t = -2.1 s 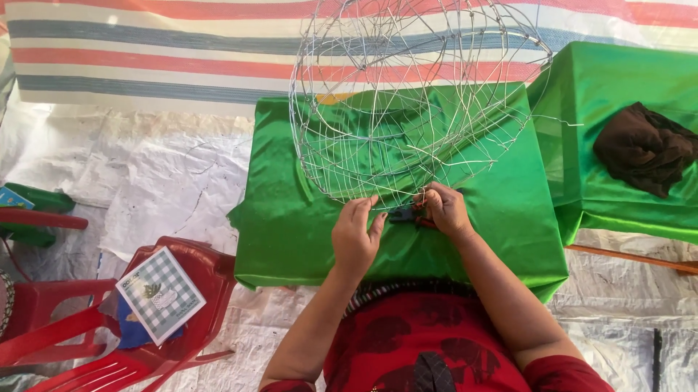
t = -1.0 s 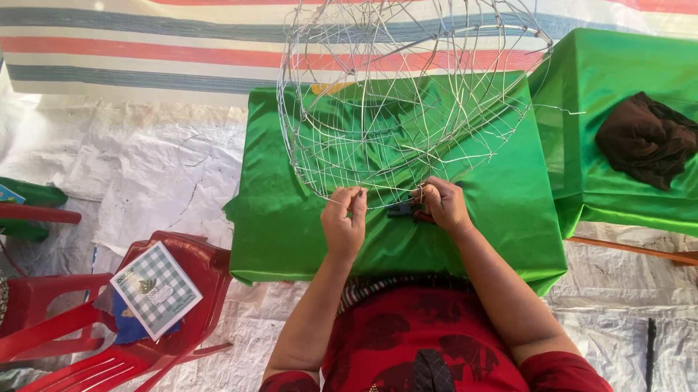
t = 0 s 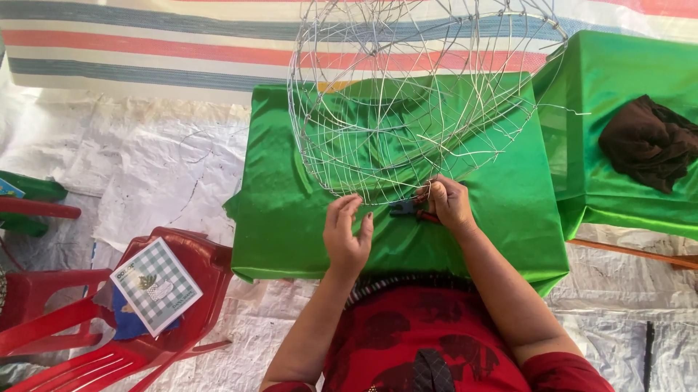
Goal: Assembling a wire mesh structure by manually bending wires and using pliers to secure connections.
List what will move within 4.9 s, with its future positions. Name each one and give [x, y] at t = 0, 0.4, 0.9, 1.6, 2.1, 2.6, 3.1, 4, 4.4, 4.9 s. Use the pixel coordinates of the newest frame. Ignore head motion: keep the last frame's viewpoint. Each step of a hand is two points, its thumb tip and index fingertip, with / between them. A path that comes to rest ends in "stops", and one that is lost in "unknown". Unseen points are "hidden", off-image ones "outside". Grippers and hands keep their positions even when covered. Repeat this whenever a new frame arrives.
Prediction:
dome-shaped wire mesh frame: [412, 85] [414, 84] [410, 82] [391, 72] [389, 78] [390, 75] [375, 66] [382, 75] [374, 70] [373, 78]
left hand: [368, 211]/[362, 201] [317, 169]/[293, 151] [293, 150]/[284, 131] [296, 151]/[284, 133] [299, 143]/[280, 140] [300, 141]/[282, 137] [292, 138]/[279, 137] [302, 152]/[287, 152] [297, 150]/[281, 148] [289, 157]/[274, 151]
right hand: [432, 181]/[423, 200] [432, 182]/[422, 195] [423, 186]/[417, 190] [440, 179]/[437, 169] [427, 176]/[431, 178] [436, 175]/[431, 175] [426, 174]/[432, 155] [420, 159]/[434, 167] [441, 174]/[440, 153] [435, 179]/[425, 171]

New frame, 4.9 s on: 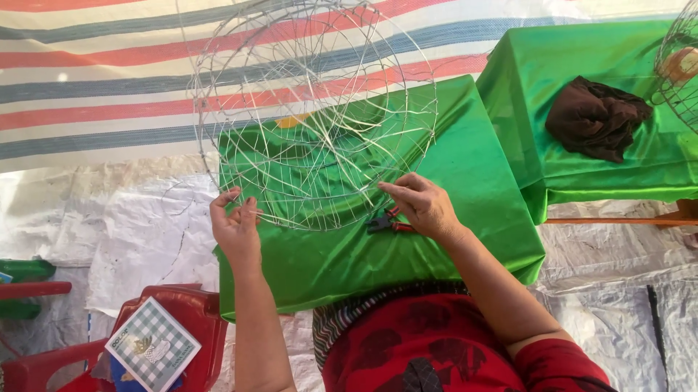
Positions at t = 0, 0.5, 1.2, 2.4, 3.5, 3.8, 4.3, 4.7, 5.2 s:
dome-shaped wire mesh frame: [316, 111] [321, 112] [332, 119] [329, 120] [267, 164] [256, 187] [260, 198] [256, 203] [250, 207]
left hand: [252, 198]/[238, 195] [259, 205]/[244, 198] [270, 200]/[253, 195] [261, 204]/[246, 199] [248, 253]/[240, 241] [206, 280]/[204, 272] [169, 336]/[155, 324] [272, 332]/[231, 293] [240, 314]/[215, 290]
right hand: [394, 192]/[384, 187] [424, 158]/[436, 128] [419, 161]/[422, 162] [441, 149]/[445, 136] [380, 208]/[371, 189] [376, 239]/[354, 239] [375, 262]/[352, 271] [385, 269]/[357, 287] [374, 264]/[355, 265]

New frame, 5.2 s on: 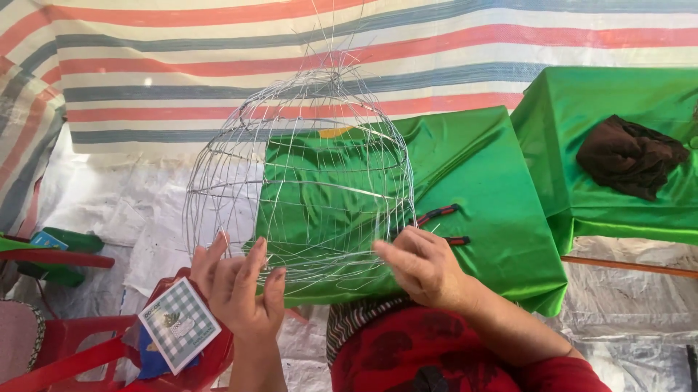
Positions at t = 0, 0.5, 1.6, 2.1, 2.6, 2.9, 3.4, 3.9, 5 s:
dome-shaped wire mesh frame: [300, 183] [303, 173] [315, 158] [334, 152] [334, 149] [330, 150] [324, 156] [324, 155] [351, 152]
left hand: [279, 271]/[262, 247] [292, 233]/[276, 207] [350, 235]/[349, 210] [368, 224]/[374, 207] [349, 208]/[349, 205] [347, 210]/[347, 209] [344, 220]/[347, 208] [363, 203]/[366, 205] [305, 189]/[319, 188]
right hand: [397, 251]/[381, 242] [401, 236]/[402, 209] [384, 198]/[373, 187] [379, 208]/[369, 198] [382, 209]/[390, 180] [364, 205]/[363, 168] [377, 197]/[359, 172] [378, 203]/[353, 177] [413, 195]/[408, 177]

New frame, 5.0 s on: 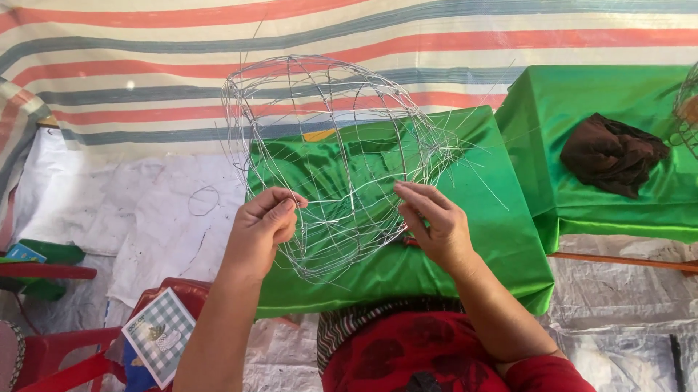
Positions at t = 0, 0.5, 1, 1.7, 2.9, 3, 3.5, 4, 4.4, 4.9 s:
dome-shaped wire mesh frame: [336, 163] [340, 161] [341, 164] [343, 160] [345, 148] [344, 149] [335, 157] [337, 160] [335, 169] [336, 172]
left hand: [289, 204]/[304, 202] [299, 201]/[312, 200] [294, 213]/[309, 208] [293, 203]/[308, 200] [249, 181]/[249, 185] [247, 184]/[245, 192] [232, 200]/[238, 216] [300, 229]/[326, 213] [326, 228]/[336, 230] [335, 230]/[342, 233]
right hand: [402, 206]/[396, 188] [352, 205]/[349, 196] [342, 197]/[340, 196] [403, 183]/[397, 175] [378, 193]/[371, 185] [377, 195]/[369, 190] [375, 203]/[367, 201] [344, 247]/[333, 239] [296, 258]/[300, 263] [315, 267]/[317, 265]

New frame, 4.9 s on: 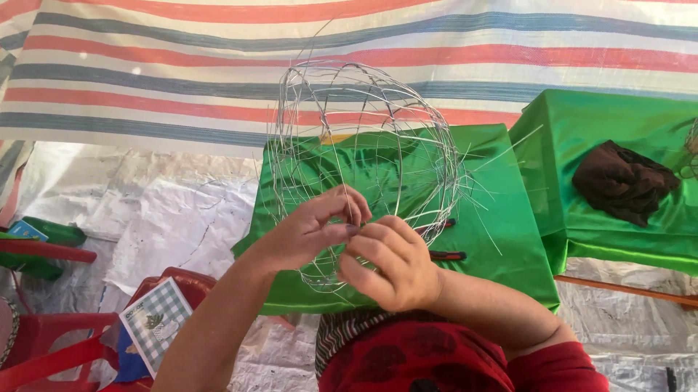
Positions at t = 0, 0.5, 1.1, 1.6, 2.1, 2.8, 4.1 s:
dome-shaped wire mesh frame: [363, 172] [358, 176] [360, 178] [361, 178] [358, 178] [361, 173] [348, 153]
left hand: [357, 229]/[362, 233] [365, 233]/[370, 238] [364, 230]/[376, 226] [366, 232]/[362, 221] [349, 226]/[347, 223] [361, 237]/[355, 235] [342, 119]/[334, 129]
right hand: [337, 263]/[339, 260] [386, 218]/[389, 225] [380, 207]/[393, 210] [359, 241]/[366, 235] [363, 227]/[371, 228] [381, 240]/[362, 231] [426, 234]/[410, 220]

